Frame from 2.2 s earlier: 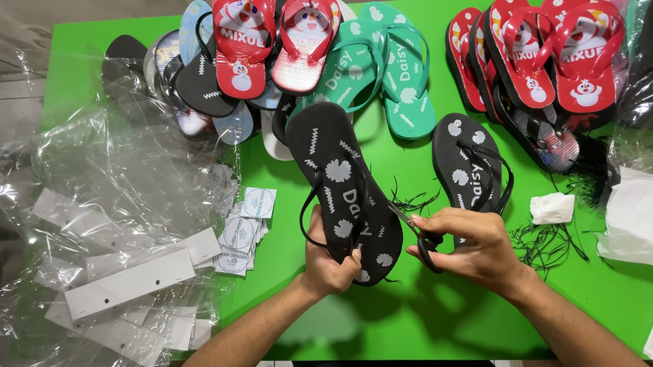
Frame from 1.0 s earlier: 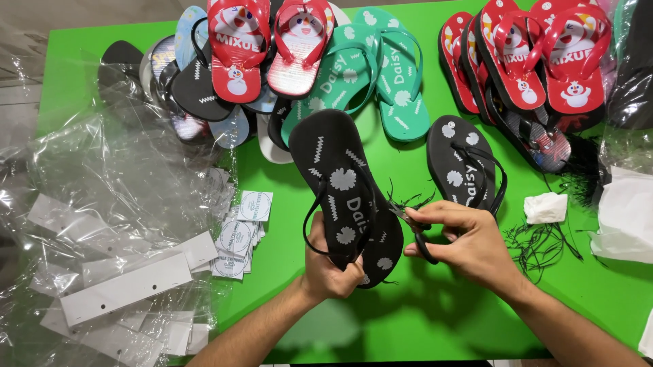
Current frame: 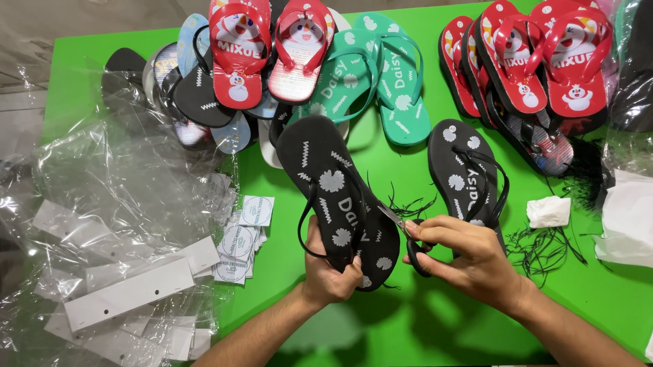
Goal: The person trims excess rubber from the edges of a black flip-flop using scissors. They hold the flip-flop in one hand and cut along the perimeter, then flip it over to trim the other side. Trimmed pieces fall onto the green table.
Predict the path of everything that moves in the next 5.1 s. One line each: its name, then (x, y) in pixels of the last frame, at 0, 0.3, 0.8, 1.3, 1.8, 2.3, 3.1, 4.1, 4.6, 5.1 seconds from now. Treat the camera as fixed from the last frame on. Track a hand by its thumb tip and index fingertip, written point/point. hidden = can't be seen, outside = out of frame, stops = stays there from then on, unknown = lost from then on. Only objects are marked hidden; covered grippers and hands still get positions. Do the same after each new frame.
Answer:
black Daisy flip-flop: (340, 200) (340, 202) (350, 200) (364, 226) (366, 235) (368, 241) (366, 245) (362, 253) stops
black-handled scissors: (406, 230) (403, 230) (418, 226) (455, 202) (462, 209) (456, 217) (447, 225) (445, 231) (442, 234) (441, 237)
left hand: (356, 255)/(335, 208) (354, 257)/(338, 211) (356, 257)/(349, 217) (323, 265)/(363, 226) (316, 260)/(363, 223) (319, 261)/(366, 230) (317, 263)/(365, 234) (308, 264)/(359, 239) (309, 261)/(364, 245) (305, 262)/(361, 246)
right hand: (417, 256)/(413, 237) (410, 256)/(406, 235) (413, 250)/(420, 215) (467, 200)/(459, 192) (479, 211)/(465, 201) (490, 211)/(458, 209) (480, 213)/(448, 222) (476, 217)/(446, 224) (471, 225)/(444, 227) (461, 228)/(443, 232)

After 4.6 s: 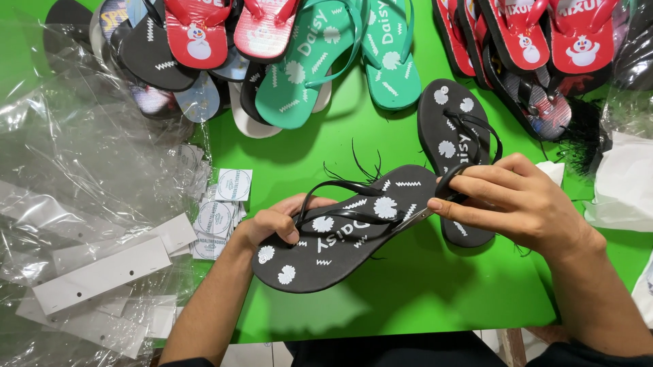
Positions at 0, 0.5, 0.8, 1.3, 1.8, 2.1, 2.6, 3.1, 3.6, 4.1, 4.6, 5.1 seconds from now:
black Daisy flip-flop: (346, 229) (344, 231) (345, 231) (345, 228) (325, 187) (317, 184) (306, 191) stops
black-handled scissors: (432, 207) (431, 210) (428, 212) (432, 206) (425, 193) (409, 200) (400, 208) (396, 212) (396, 209) (397, 212) (396, 212) (393, 216)
left hand: (291, 239)/(350, 219) (287, 239)/(347, 221) (290, 240)/(346, 221) (289, 237)/(348, 218) (223, 172)/(340, 153) (317, 221)/(319, 160) (323, 214)/(312, 168) (324, 214)/(314, 169) (327, 214)/(312, 172) (330, 216)/(314, 173) (332, 215)/(316, 172) (335, 219)/(317, 171)
right hand: (463, 197)/(434, 199) (452, 199)/(433, 204) (462, 196)/(430, 204) (457, 197)/(435, 200) (443, 199)/(431, 188) (425, 207)/(413, 195) (411, 225)/(402, 203) (410, 223)/(399, 207) (412, 213)/(399, 206) (409, 226)/(399, 210) (409, 219)/(399, 209) (408, 230)/(397, 212)

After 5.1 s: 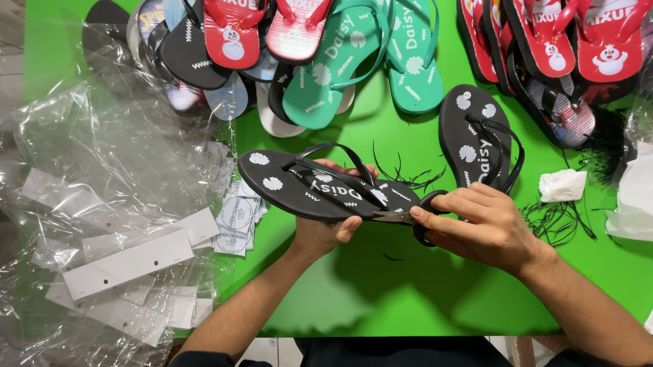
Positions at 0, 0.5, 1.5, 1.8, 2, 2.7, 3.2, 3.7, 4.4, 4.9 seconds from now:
left hand: (357, 216)/(340, 170) (366, 221)/(342, 171) (365, 211)/(357, 169) stops
right hand: (428, 231)/(417, 212) (425, 220)/(416, 219) (423, 218)/(414, 218) (417, 225)/(410, 221) (415, 224)/(409, 221) (421, 224)/(413, 218) (424, 221)/(414, 221) (420, 226)/(413, 222) (421, 226)/(414, 222) (424, 219)/(416, 222)

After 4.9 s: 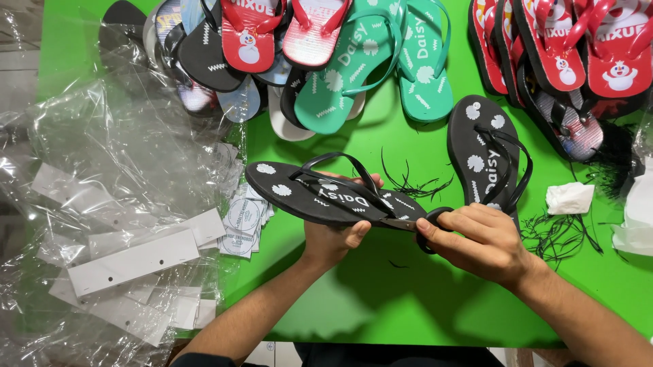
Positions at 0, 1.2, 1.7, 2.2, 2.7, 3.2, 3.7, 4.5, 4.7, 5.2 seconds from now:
black Daisy flip-flop: (335, 199) (394, 226) (389, 203) (371, 177) (361, 172) (375, 183) (403, 203) (381, 189) (364, 179) (359, 178)
black-handled scissors: (419, 226) (472, 208) (469, 195) (453, 191) (452, 205) (454, 203) (464, 189) (446, 201) (430, 217) (416, 237)
left hand: (377, 224)/(367, 180) (350, 249)/(388, 192) (373, 231)/(381, 180) (351, 197)/(350, 168) (341, 193)/(340, 168) (355, 205)/(355, 177) (377, 217)/(385, 191) (360, 209)/(364, 183) (347, 195)/(349, 168) (360, 201)/(348, 176)
right hand: (432, 227)/(423, 230) (491, 179)/(474, 202) (482, 184)/(469, 191) (456, 210)/(462, 189) (480, 224)/(434, 208) (430, 232)/(434, 192) (435, 205)/(451, 175) (428, 216)/(431, 186) (419, 243)/(423, 196) (409, 263)/(415, 224)

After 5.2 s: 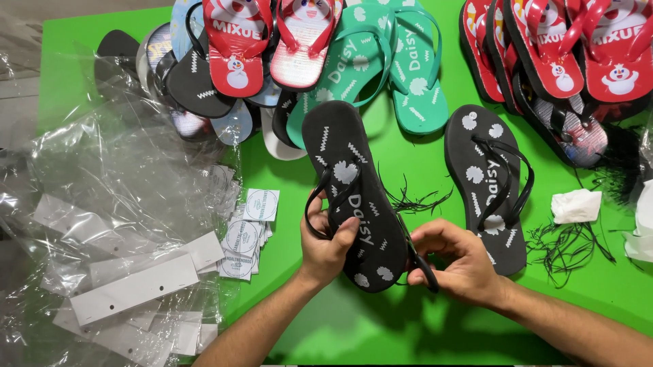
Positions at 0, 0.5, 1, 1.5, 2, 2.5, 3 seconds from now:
black Daisy flip-flop: (354, 196) (335, 193) (326, 191) stops
black-handled scissors: (415, 255) (415, 248) (409, 236) stops
left hand: (355, 220)/(343, 194) (348, 211)/(327, 196) (340, 207)/(319, 193) (342, 208)/(326, 196) (336, 206)/(317, 191) (339, 206)/(319, 189) (338, 207)/(321, 188)
right hand: (409, 281)/(414, 241) (407, 271)/(413, 233) (398, 263)/(414, 226) (399, 256)/(413, 233) (406, 272)/(409, 238) stops

